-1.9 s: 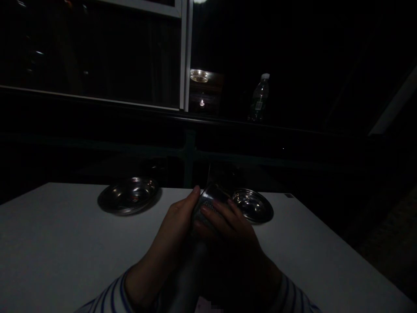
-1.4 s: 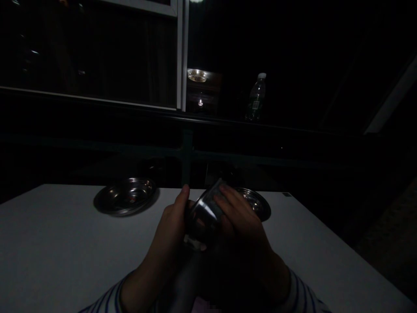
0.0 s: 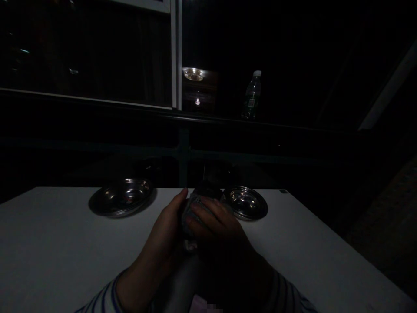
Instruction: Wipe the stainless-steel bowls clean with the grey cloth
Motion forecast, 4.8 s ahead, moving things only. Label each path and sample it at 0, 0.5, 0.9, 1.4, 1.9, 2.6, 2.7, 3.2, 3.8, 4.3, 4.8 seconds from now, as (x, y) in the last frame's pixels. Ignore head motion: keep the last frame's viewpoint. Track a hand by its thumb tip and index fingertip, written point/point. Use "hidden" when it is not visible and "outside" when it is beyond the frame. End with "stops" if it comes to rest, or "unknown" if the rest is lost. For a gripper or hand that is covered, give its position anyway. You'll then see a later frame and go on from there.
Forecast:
stainless-steel bowl: (205, 207) (196, 202) (193, 200) (204, 207) (207, 217) (209, 208) (206, 205) (194, 191) (192, 190) hidden hidden
grey cloth: (197, 210) (200, 214) (199, 213) (193, 213) (217, 196) (241, 195) (242, 195) (237, 193) (207, 208) (200, 212) (226, 202)
left hand: (191, 192)/(196, 204) (178, 189)/(186, 186) (174, 185)/(183, 183) (188, 189)/(197, 207) (202, 196)/(204, 220) (180, 187)/(189, 186) (174, 186)/(183, 182) (158, 181)/(163, 174) (167, 181)/(175, 174) unknown
right hand: (196, 238)/(186, 221) (189, 245)/(178, 235) (192, 243)/(181, 235) (198, 236)/(188, 223) (225, 209)/(214, 190) (246, 192)/(237, 174) (247, 192)/(239, 173) (237, 209)/(242, 181) (204, 235)/(194, 223) (194, 233)/(185, 220) (227, 215)/(234, 190)

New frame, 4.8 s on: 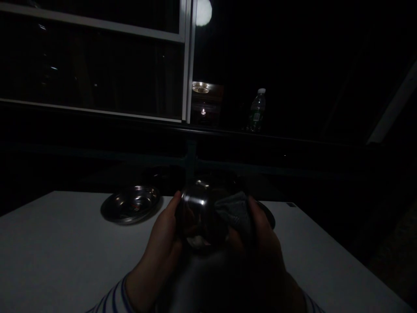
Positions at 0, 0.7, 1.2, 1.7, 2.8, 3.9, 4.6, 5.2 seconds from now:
stainless-steel bowl: hidden (206, 222) (207, 222) (208, 225) (209, 234) (210, 230) (210, 230) (210, 236)
grey cloth: (235, 214) (208, 229) (203, 229) (206, 229) (223, 211) (208, 231) (207, 228) (221, 213)
right hand: (235, 228)/(243, 203) (219, 242)/(210, 225) (211, 245)/(198, 234) (211, 249)/(200, 236) (218, 235)/(210, 221) (208, 249)/(200, 243) (211, 246)/(200, 239) (221, 232)/(213, 218)

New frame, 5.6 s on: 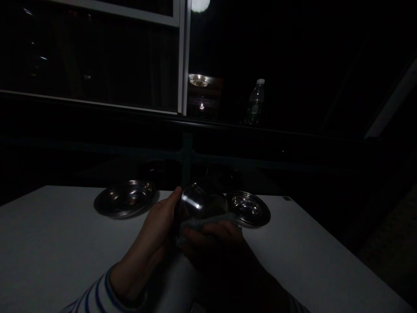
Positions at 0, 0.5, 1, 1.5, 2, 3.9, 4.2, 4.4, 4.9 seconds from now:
stainless-steel bowl: (202, 211) (202, 219) (203, 221) (204, 220) (206, 226) (200, 208) (199, 205) (201, 208) (206, 215)
grey cloth: (207, 223) (211, 208) (214, 209) (225, 199) (222, 203) (211, 222) (212, 222) (211, 220) (203, 221)
left hand: (188, 189)/(191, 204) (191, 192)/(197, 203) (191, 191)/(197, 201) (188, 190)/(194, 197) (193, 192)/(198, 200) (175, 188)/(181, 191) (173, 187)/(179, 188) unknown
right hand: (194, 250)/(184, 243) (212, 228)/(204, 216) (213, 229)/(205, 218) (231, 213)/(221, 201) (222, 225)/(212, 212) (188, 257)/(178, 248) (189, 255)/(180, 250) (197, 248)/(186, 238) (198, 245)/(189, 237)

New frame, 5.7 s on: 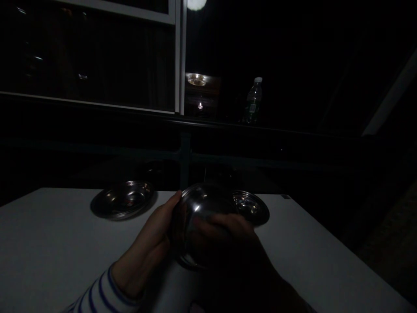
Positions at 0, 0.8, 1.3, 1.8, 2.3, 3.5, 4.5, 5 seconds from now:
stainless-steel bowl: (203, 224) (201, 216) (198, 229) (200, 214) (200, 228) (205, 238) (193, 206) (202, 213)
grey cloth: (203, 226) (207, 228) (208, 208) (209, 226) (210, 211) (221, 204) (211, 220) (210, 222)
left hand: (187, 195)/(190, 201) (186, 191)/(190, 201) (193, 195)/(197, 209) (183, 190)/(188, 198) (190, 194)/(196, 202) (198, 201)/(204, 212) (169, 190)/(172, 189) (181, 197)/(187, 202)
right hand: (201, 243)/(193, 236) (180, 265)/(174, 257) (206, 233)/(199, 217) (184, 263)/(176, 255) (216, 230)/(206, 213) (226, 221)/(213, 207) (192, 254)/(179, 242) (193, 250)/(184, 239)

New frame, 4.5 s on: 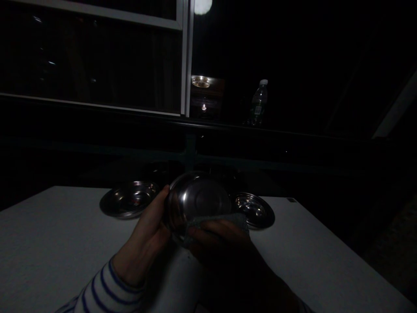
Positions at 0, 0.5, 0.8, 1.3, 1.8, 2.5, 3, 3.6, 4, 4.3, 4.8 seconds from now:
stainless-steel bowl: (199, 207) (208, 214) (193, 203) (205, 210) (211, 218) (210, 233) (207, 222) (205, 225) (204, 218) (212, 234) (210, 226)
grey cloth: (217, 221) (216, 222) (217, 220) (216, 222) (214, 223) (218, 207) (215, 226) (225, 203) (230, 200) (213, 214) (232, 201)
left hand: (176, 190)/(179, 190) (188, 198)/(193, 203) (171, 188)/(176, 188) (181, 194)/(186, 195) (192, 196)/(201, 206) (198, 196)/(205, 211) (189, 194)/(194, 203) (189, 192)/(196, 199) (183, 189)/(189, 194) (203, 198)/(207, 215) (193, 192)/(200, 201)
right hand: (199, 254)/(187, 242) (200, 250)/(191, 239) (200, 253)/(189, 241) (201, 251)/(189, 239) (200, 248)/(191, 236) (220, 225)/(211, 214) (197, 254)/(188, 249) (231, 217)/(220, 208) (238, 214)/(228, 206) (212, 242)/(206, 229) (241, 210)/(231, 202)

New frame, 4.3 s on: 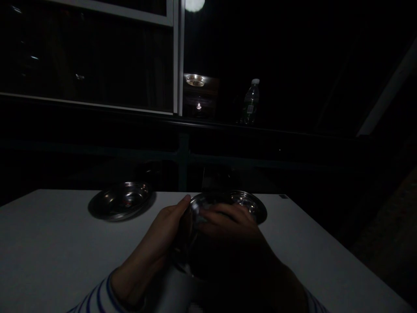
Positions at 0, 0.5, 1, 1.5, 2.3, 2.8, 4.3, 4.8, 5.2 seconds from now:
stainless-steel bowl: (204, 233) (202, 225) (201, 218) (203, 221) (191, 209) (193, 210) hidden (196, 205) (196, 206)
grey cloth: (205, 213) (224, 200) (207, 224) (209, 224) (219, 199) (219, 200) (209, 226) (208, 223) (208, 223)
left hand: (195, 197)/(199, 215) (185, 192)/(191, 201) (187, 192)/(191, 206) (190, 193)/(194, 211) (164, 185)/(172, 186) (169, 190)/(170, 187) unknown
right hand: (203, 241)/(197, 228) (232, 208)/(222, 201) (179, 263)/(172, 258) (183, 259)/(173, 250) (228, 215)/(216, 203) (228, 214)/(216, 203) (183, 260)/(171, 246) (192, 257)/(181, 238) (191, 255)/(179, 240)

